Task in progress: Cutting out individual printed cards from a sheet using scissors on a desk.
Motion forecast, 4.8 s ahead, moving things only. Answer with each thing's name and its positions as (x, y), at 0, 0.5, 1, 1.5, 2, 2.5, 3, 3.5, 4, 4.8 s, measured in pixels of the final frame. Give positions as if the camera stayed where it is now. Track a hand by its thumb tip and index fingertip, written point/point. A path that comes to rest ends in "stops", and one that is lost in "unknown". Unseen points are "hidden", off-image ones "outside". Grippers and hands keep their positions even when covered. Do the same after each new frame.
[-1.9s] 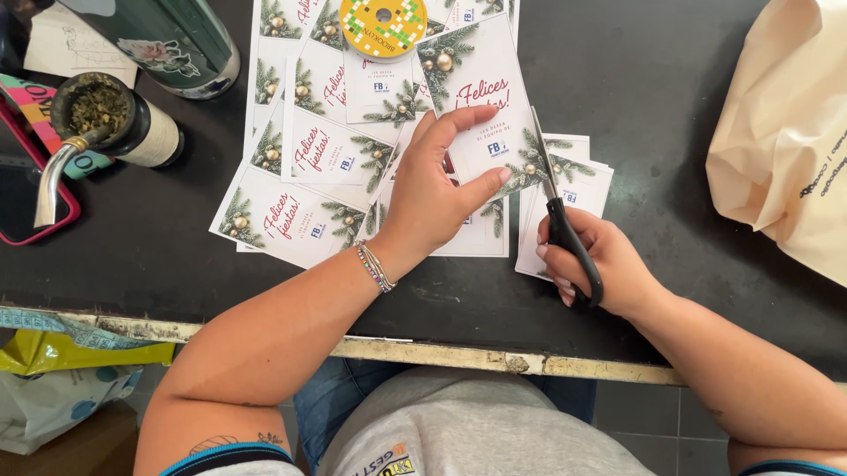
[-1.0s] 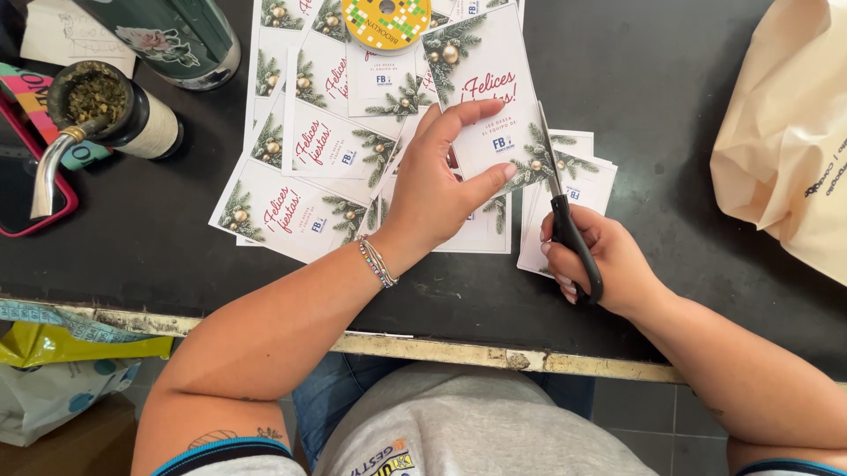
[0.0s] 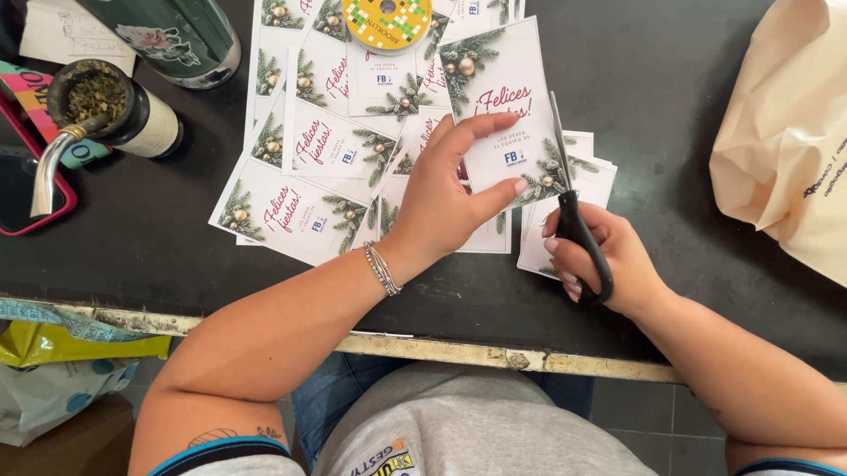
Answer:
printed holiday greeting card: (504, 112) (510, 116) (511, 118) (512, 121) (513, 122) (526, 138) (523, 142) (524, 143) (527, 142) (548, 183)
black-handled scissors: (568, 198) (571, 199) (571, 201) (571, 203) (570, 206) (583, 200) (581, 200) (581, 201) (583, 201) (600, 191)
left hand: (519, 185)/(510, 118) (528, 188)/(519, 115) (528, 191)/(518, 119) (527, 194)/(517, 123) (529, 192)/(521, 122) (536, 213)/(531, 141) (499, 158)/(497, 109) (501, 161)/(502, 106) (504, 161)/(504, 107) (519, 191)/(532, 140)
right hand: (548, 243)/(547, 236) (548, 242)/(547, 235) (551, 244)/(549, 235) (550, 246)/(550, 237) (547, 247)/(549, 239) (552, 241)/(557, 236) (553, 241)/(558, 234) (553, 241)/(552, 234) (549, 239)/(564, 240) (557, 237)/(553, 207)

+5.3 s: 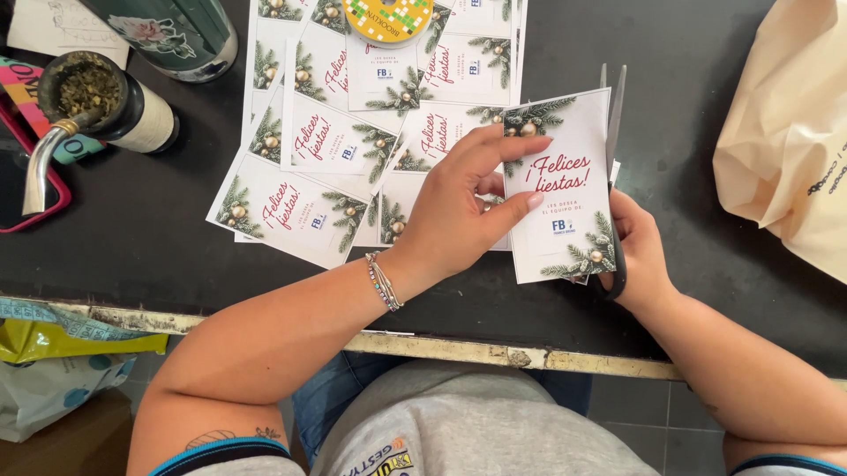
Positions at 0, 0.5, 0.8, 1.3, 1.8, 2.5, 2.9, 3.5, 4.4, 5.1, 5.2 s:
printed holiday greeting card: (561, 186) (562, 187) (562, 187) (563, 188) (554, 186) (545, 227) (585, 138) (481, 159) (486, 185) (483, 191) (485, 192)
black-handled scissors: (610, 188) (611, 188) (611, 187) (611, 184) (620, 172) (683, 154) (752, 148) (580, 213) (558, 237) stops
left hand: (534, 197)/(544, 145) (532, 198)/(545, 145) (533, 197)/(544, 145) (532, 198)/(547, 146) (529, 194)/(544, 144) (544, 220)/(561, 138) (536, 239)/(553, 234) (521, 177)/(536, 210) (542, 192)/(552, 215) (544, 190)/(534, 240) (544, 194)/(535, 245)
right hand: (564, 241)/(565, 192) (564, 242)/(564, 191) (558, 243)/(560, 198) (558, 240)/(559, 203) (574, 211)/(580, 183) (607, 198)/(634, 184) (663, 169)/(689, 166) (547, 264)/(553, 233) (522, 286)/(530, 256) stops

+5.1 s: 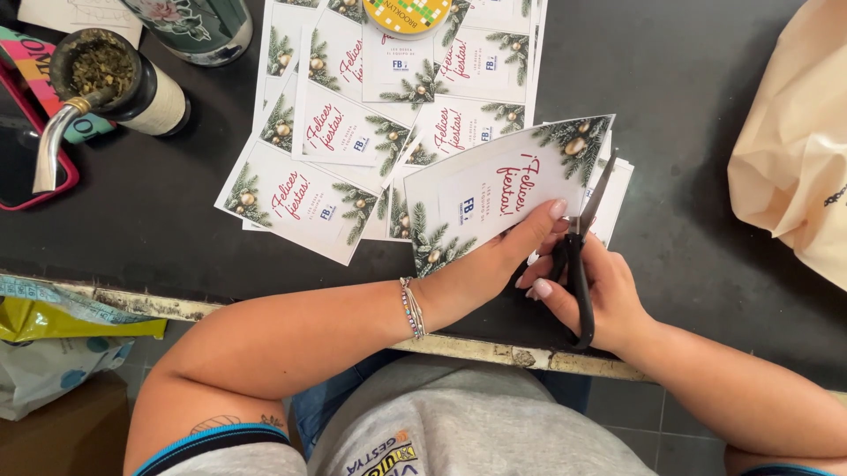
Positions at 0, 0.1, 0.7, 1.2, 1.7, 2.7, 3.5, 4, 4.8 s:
black-handled scissors: (574, 238) (575, 239) (576, 239) (575, 239) (577, 239) (582, 241) (584, 239) (584, 239) (598, 232)
left hand: (568, 191)/(554, 241) (567, 194)/(553, 246) (568, 205)/(550, 261) (572, 221)/(565, 253) (570, 218)/(566, 252) (572, 232)/(571, 255) (569, 233)/(572, 252) (572, 232)/(575, 249) (587, 236)/(587, 255)
right hand: (538, 283)/(545, 256) (539, 282)/(544, 257) (540, 282)/(542, 257) (543, 272)/(542, 259) (549, 274)/(548, 268) (550, 269)/(550, 265) (552, 270)/(552, 263) (549, 267)/(550, 257) (554, 260)/(566, 272)

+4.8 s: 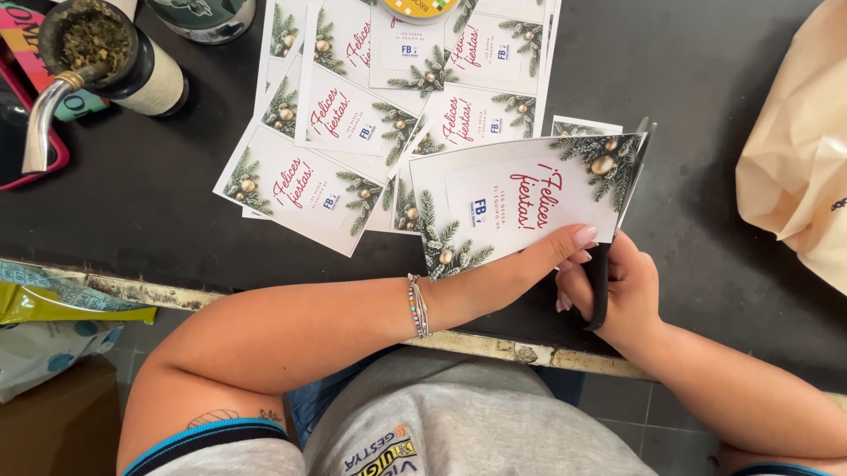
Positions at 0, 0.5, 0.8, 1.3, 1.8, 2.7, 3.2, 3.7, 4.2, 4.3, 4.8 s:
printed holiday greeting card: (521, 201) (522, 202) (522, 203) (555, 185) (577, 155) (545, 89) (540, 95) (553, 100) stops
black-handled scissors: (609, 230) (609, 231) (609, 231) (680, 190) (723, 195) (597, 229) (591, 233) (596, 238) stops
left hand: (604, 235)/(602, 254) (601, 230)/(597, 254) (595, 236)/(591, 259) (582, 257)/(582, 259) (583, 196)/(565, 147) (567, 170)/(577, 133) (570, 191)/(571, 142) (576, 194)/(581, 139) stops
right hand: (562, 257)/(574, 269) (562, 257)/(576, 269) (559, 256)/(574, 269) (614, 216)/(617, 213) (622, 223)/(663, 207) (566, 275)/(571, 250) (563, 276)/(563, 257) stops

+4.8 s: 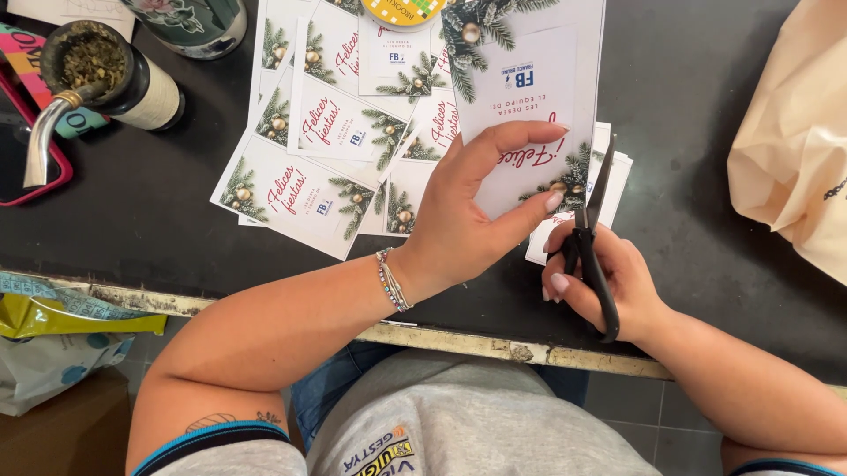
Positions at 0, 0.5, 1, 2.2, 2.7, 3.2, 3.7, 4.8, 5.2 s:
printed holiday greeting card: (527, 102) (526, 101) (524, 103) (525, 105) (524, 105) (543, 132) (544, 137) (546, 138) (557, 150)
black-handled scissors: (584, 234) (584, 232) (582, 231) (583, 227) (582, 225) (601, 222) (601, 223) (600, 223) (613, 215)
left hand: (551, 191)/(556, 136) (552, 195)/(557, 129) (553, 197)/(555, 128) (554, 199)/(556, 127) (555, 197)/(554, 125) (560, 224)/(572, 153) (561, 229)/(573, 156) (564, 229)/(573, 157) (542, 172)/(552, 111)
right hand: (555, 274)/(556, 256) (556, 270)/(558, 258) (554, 265)/(559, 260) (553, 262)/(559, 262) (554, 262)/(558, 262) (560, 260)/(566, 255) (559, 259)/(569, 255) (558, 255)/(570, 254) (564, 252)/(571, 248)

